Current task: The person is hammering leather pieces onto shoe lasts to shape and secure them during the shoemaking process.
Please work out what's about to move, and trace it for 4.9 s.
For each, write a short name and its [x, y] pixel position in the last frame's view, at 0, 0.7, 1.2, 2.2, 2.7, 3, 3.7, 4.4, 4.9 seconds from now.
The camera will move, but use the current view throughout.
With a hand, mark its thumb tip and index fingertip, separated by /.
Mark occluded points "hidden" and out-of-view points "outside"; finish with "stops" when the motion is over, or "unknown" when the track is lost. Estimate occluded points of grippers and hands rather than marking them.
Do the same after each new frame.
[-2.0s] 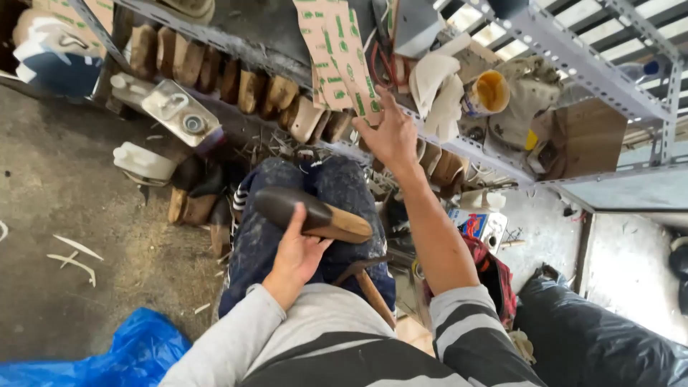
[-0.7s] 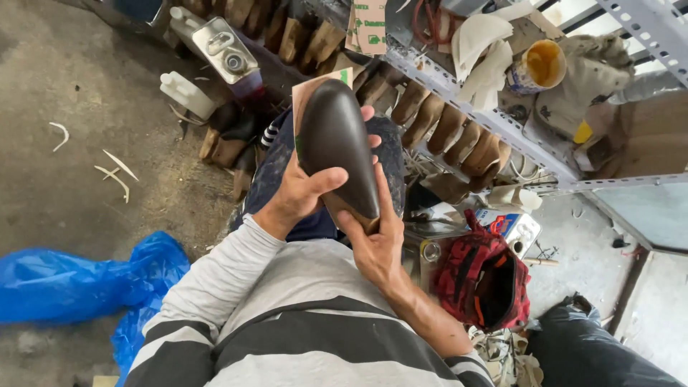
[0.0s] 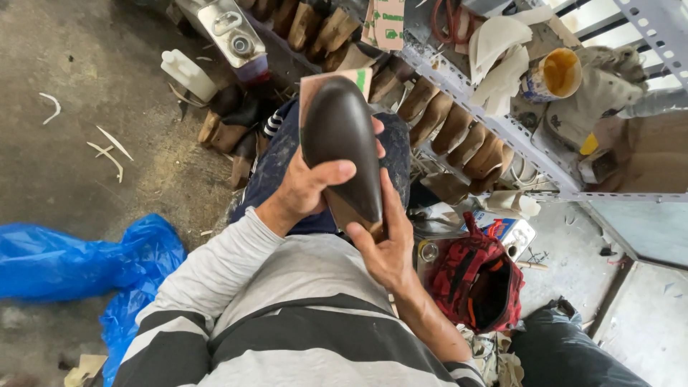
wooden shoe last with dark leather toe: [343, 153] [324, 141] [344, 149] hidden hidden hidden hidden hidden hidden
tan insole board with green print: [317, 108] [321, 164] [339, 101] [352, 148] [357, 150] [354, 148] [359, 145] [359, 144] [354, 142]
left hand: [362, 176]/[372, 121] [304, 103]/[337, 92] [329, 142]/[359, 96] [348, 155]/[393, 150] [354, 156]/[396, 151] [353, 156]/[391, 150] [358, 149]/[399, 146] [365, 147]/[397, 130] [359, 146]/[389, 125]
right hand: [353, 225]/[389, 174] [401, 211]/[383, 169] [368, 234]/[370, 185] [591, 193]/[598, 188] [595, 172]/[595, 158] [591, 166]/[591, 162] [605, 161]/[601, 166] [392, 154]/[393, 154] [397, 152]/[397, 150]

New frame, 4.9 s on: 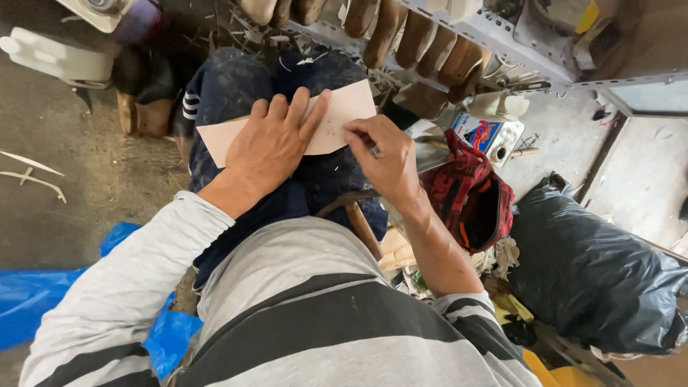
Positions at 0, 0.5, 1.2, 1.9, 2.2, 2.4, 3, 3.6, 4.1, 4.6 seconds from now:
cobbler's hammer with wooden handle: [358, 218] [358, 218] [358, 218] [358, 218] [358, 218] [358, 218] [398, 201] [433, 159] [398, 131] [351, 119]
left hand: [299, 127]/[328, 92] [296, 127]/[329, 94] [299, 131]/[341, 106] [291, 132]/[339, 106] [299, 125]/[345, 107] [299, 131]/[338, 107] [300, 129]/[340, 107] [296, 130]/[335, 105] [303, 128]/[340, 104] [303, 129]/[321, 96]
right hand: [345, 130]/[345, 127] [349, 122]/[349, 125] [353, 108]/[352, 116] [338, 171]/[338, 170] [529, 100]/[529, 99] [660, 66]/[674, 53] [387, 214]/[395, 217] [417, 167]/[444, 146] [378, 143]/[383, 130] [339, 123]/[342, 118]

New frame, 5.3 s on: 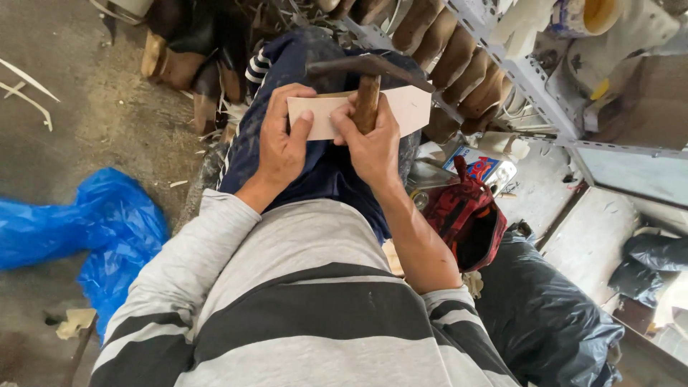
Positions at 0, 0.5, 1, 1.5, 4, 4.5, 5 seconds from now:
wooden shoe last with dark leather toe: [335, 98] [341, 130] hidden hidden hidden hidden hidden
cobbler's hammer with wooden handle: [368, 88] [363, 85] [365, 133] [365, 126] hidden hidden [352, 189]
left hand: [304, 111]/[312, 95] [314, 110]/[316, 86] [303, 100]/[313, 83] [298, 102]/[309, 78] unknown
right hand: [334, 114]/[350, 103] [332, 105]/[347, 93] [357, 144]/[364, 122] [355, 138]/[358, 127] unknown

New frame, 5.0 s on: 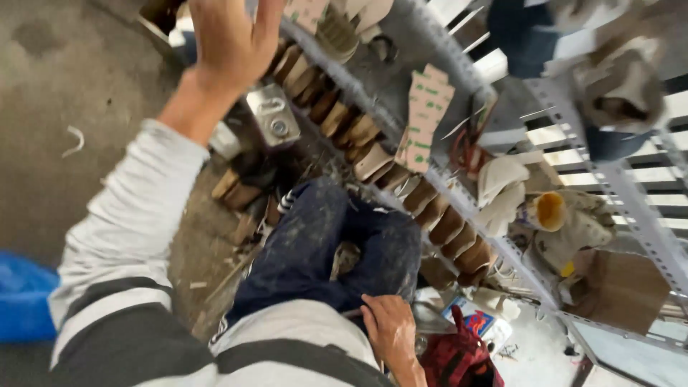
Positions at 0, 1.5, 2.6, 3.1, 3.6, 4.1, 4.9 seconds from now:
wooden shoe last with dark leather toe: hidden hidden [238, 175] [239, 173] [238, 173] [217, 189] [330, 248]
tan insole board with green print: [424, 120] [424, 120] [424, 120] [424, 120] [424, 120] [424, 120] [461, 123]
dark curved metal tool: [382, 46] [382, 46] [382, 46] [398, 39] [376, 64] stops
left hand: [258, 38]/outside [247, 197]/[231, 174] [243, 183]/[219, 178] [245, 178]/[232, 183] [245, 177]/[233, 183] [225, 194]/[217, 208] [341, 277]/[338, 260]
right hand: [365, 302]/[365, 293] [401, 240]/[400, 245] [405, 187]/[407, 204] [402, 61]/[398, 54] [375, 69]/[365, 54] [413, 132]/[444, 105] [452, 170]/[471, 154]

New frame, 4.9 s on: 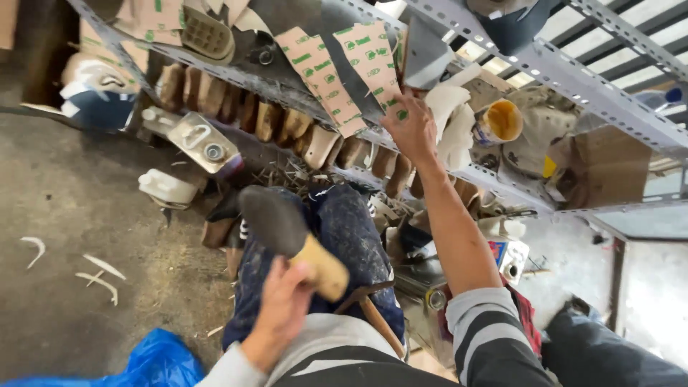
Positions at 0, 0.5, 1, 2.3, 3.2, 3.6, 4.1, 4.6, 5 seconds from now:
wooden shoe last with dark leather toe: [292, 243] [342, 244] [342, 244] [368, 247] [347, 280] [301, 245] [309, 258] [333, 270] [345, 243]
tan insole board with green print: [323, 81] [323, 81] [323, 81] [300, 233] [323, 211] [307, 253] [285, 196] [312, 219] [320, 214]
tan insole board with green print: [372, 67] [363, 81] [403, 67] [415, 102] stops
left hand: [306, 267]/[300, 252] [329, 279]/[339, 269] [300, 254]/[302, 232] [276, 277]/[306, 236] [365, 324]/[325, 245] [271, 237]/[297, 208] [291, 275]/[315, 218] [341, 306]/[348, 247] [373, 283]/[356, 234]
right hand: [382, 118]/[395, 93] [375, 124]/[391, 92] [395, 113]/[407, 90] [369, 310]/[399, 252] [354, 332]/[388, 282] [393, 294]/[370, 256] [349, 357]/[353, 285] [363, 350]/[367, 285] [384, 315]/[373, 266]

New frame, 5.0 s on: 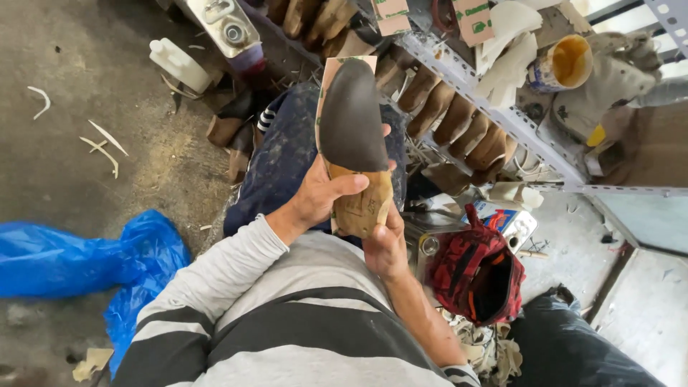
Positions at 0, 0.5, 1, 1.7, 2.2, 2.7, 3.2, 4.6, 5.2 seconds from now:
tan insole board with green print: [333, 118] [309, 144] [329, 153] [362, 148] [369, 133] [370, 128] [346, 152] [346, 154] [363, 141]
left hand: [374, 184]/[369, 127] [333, 149]/[381, 139] [351, 148]/[399, 144] [368, 146]/[407, 136] [363, 141]/[401, 132] [357, 136]/[398, 130] [361, 141]/[384, 120] [365, 139]/[395, 128] [352, 138]/[387, 130]
right hand: [376, 227]/[377, 177] [594, 175]/[593, 165] [600, 168]/[598, 162] [566, 103]/[572, 88] unknown

